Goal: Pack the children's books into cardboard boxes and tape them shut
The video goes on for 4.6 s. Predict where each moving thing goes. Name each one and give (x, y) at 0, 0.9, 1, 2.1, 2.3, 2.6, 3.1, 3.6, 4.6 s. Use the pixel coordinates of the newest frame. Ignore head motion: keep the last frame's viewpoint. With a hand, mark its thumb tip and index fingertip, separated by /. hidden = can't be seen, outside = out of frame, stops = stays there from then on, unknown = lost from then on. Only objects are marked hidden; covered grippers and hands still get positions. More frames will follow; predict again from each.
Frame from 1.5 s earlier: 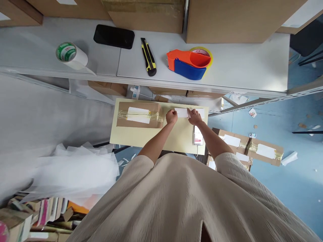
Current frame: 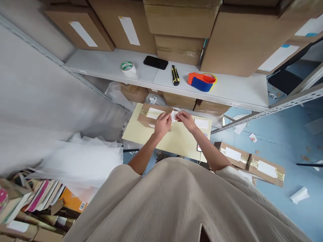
white adhesive label: (175, 116) (142, 112) (139, 110) (116, 112) (119, 117) (110, 121) (79, 125) (92, 122) (145, 109)
white label backing paper: hidden hidden hidden hidden (121, 111) (121, 117) (119, 116) hidden hidden
left hand: (170, 116)/(173, 113) (144, 120)/(149, 118) (142, 118)/(147, 117) (123, 119)/(125, 120) (116, 119)/(116, 121) (102, 124)/(101, 125) (78, 128)/(80, 130) (93, 123)/(94, 124) (142, 110)/(141, 109)
right hand: (176, 113)/(178, 116) (144, 114)/(148, 118) (143, 115)/(146, 118) (117, 118)/(126, 118) (120, 115)/(127, 118) (122, 115)/(126, 116) (121, 114)/(121, 114) (101, 117)/(104, 116) (146, 111)/(151, 114)

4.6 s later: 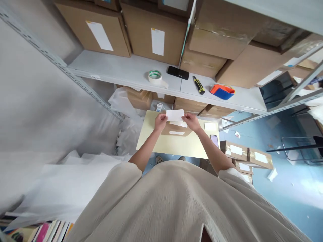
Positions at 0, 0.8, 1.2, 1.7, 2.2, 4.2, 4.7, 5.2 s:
white adhesive label: (175, 116) (178, 120) (178, 118) (176, 120) (177, 120) (246, 170) (237, 163) (236, 163)
small taped cardboard box: (177, 126) (177, 126) (177, 126) (177, 126) (177, 122) (247, 170) (238, 163) (237, 163)
left hand: (168, 116)/(166, 116) (171, 121)/(172, 116) (171, 124)/(175, 121) (176, 128)/(176, 118) (165, 125)/(162, 116) (234, 177)/(232, 168) (228, 172)/(227, 166) (228, 172)/(226, 167)
right hand: (181, 117)/(184, 120) (186, 123)/(185, 124) (185, 122)/(182, 120) (177, 126)/(178, 118) (188, 125)/(193, 119) unknown

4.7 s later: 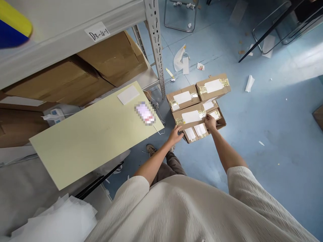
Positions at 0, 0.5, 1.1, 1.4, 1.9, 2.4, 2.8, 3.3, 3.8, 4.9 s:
left hand: (182, 134)/(182, 127) (183, 134)/(182, 128) (178, 133)/(180, 127) (170, 133)/(172, 127) (136, 154)/(137, 146) (92, 202)/(91, 191) (72, 234)/(67, 226) outside outside outside
right hand: (206, 119)/(205, 115) (204, 116)/(205, 112) (205, 116)/(206, 113) (198, 116)/(197, 111) (162, 128)/(159, 123) (107, 169)/(105, 164) (71, 197)/(70, 195) (64, 230)/(65, 229) outside outside

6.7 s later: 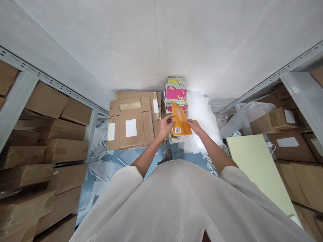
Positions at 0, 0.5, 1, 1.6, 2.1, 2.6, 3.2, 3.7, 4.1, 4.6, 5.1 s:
orange children's book: (180, 120) (203, 118) (246, 147) (261, 171) (259, 168) (259, 169) (263, 168) (274, 167) (260, 161) (258, 158) (255, 158)
left hand: (174, 121)/(174, 116) (190, 120)/(191, 115) (236, 145)/(237, 141) (256, 166)/(256, 163) (254, 164)/(254, 163) (253, 173)/(253, 171) (259, 178)/(257, 175) (267, 167)/(265, 166) (250, 155)/(249, 155) (242, 157)/(246, 157) (239, 158)/(243, 157)
right hand: (184, 119)/(185, 122) (215, 119)/(212, 121) (259, 153)/(254, 154) (265, 177)/(264, 180) (261, 181)/(260, 181) (264, 180)/(262, 181) (274, 176)/(268, 177) (269, 175)/(265, 174) (260, 170)/(258, 171) (257, 167)/(256, 167) (254, 165)/(252, 166)

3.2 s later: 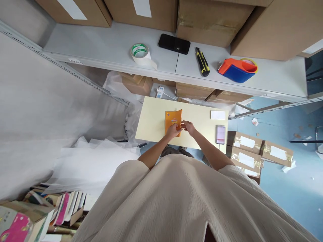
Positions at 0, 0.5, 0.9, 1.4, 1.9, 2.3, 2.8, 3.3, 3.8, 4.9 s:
orange children's book: (173, 123) (173, 115) (168, 120) (166, 119) (166, 120) (171, 118) (163, 117) (162, 117) (162, 117) (166, 120)
left hand: (182, 130)/(179, 128) (172, 121)/(172, 121) (162, 124)/(163, 124) (161, 132)/(164, 126) (162, 136)/(164, 129) (169, 127)/(170, 124) (155, 118)/(158, 119) (154, 119)/(155, 117) (160, 128)/(160, 124) (162, 116)/(163, 115)
right hand: (181, 120)/(181, 123) (181, 121)/(181, 120) (175, 125)/(177, 124) (172, 127)/(174, 125) (171, 125)/(173, 126) (176, 121)/(177, 122) (162, 122)/(160, 119) (172, 124)/(172, 120) (170, 123)/(171, 122) (167, 121)/(164, 121)

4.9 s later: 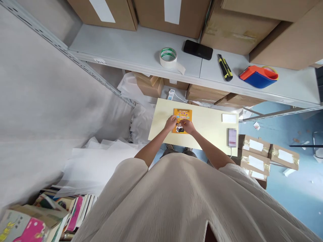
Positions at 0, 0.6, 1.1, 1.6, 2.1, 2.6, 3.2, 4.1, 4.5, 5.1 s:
orange children's book: (182, 121) (182, 121) (168, 114) (166, 111) stops
orange and blue tape dispenser: (258, 76) (258, 76) (258, 76) (258, 76) (258, 76) (257, 77) (257, 82) (219, 129) (219, 129) (221, 131)
left hand: (178, 118)/(178, 116) (176, 136)/(179, 131) (165, 132)/(165, 121) (164, 129)/(162, 119) (163, 124)/(164, 117) (180, 120)/(182, 114) (190, 123)/(192, 119) (189, 131)/(191, 128) (187, 131)/(189, 128) (180, 130)/(183, 127)
right hand: (182, 123)/(179, 123) (187, 135)/(184, 127) (173, 131)/(171, 122) (171, 128)/(169, 119) (187, 123)/(185, 118) (253, 90)/(261, 77) (259, 87)/(260, 79) (217, 133)/(217, 132) (216, 132)/(217, 132) (210, 131)/(209, 128)

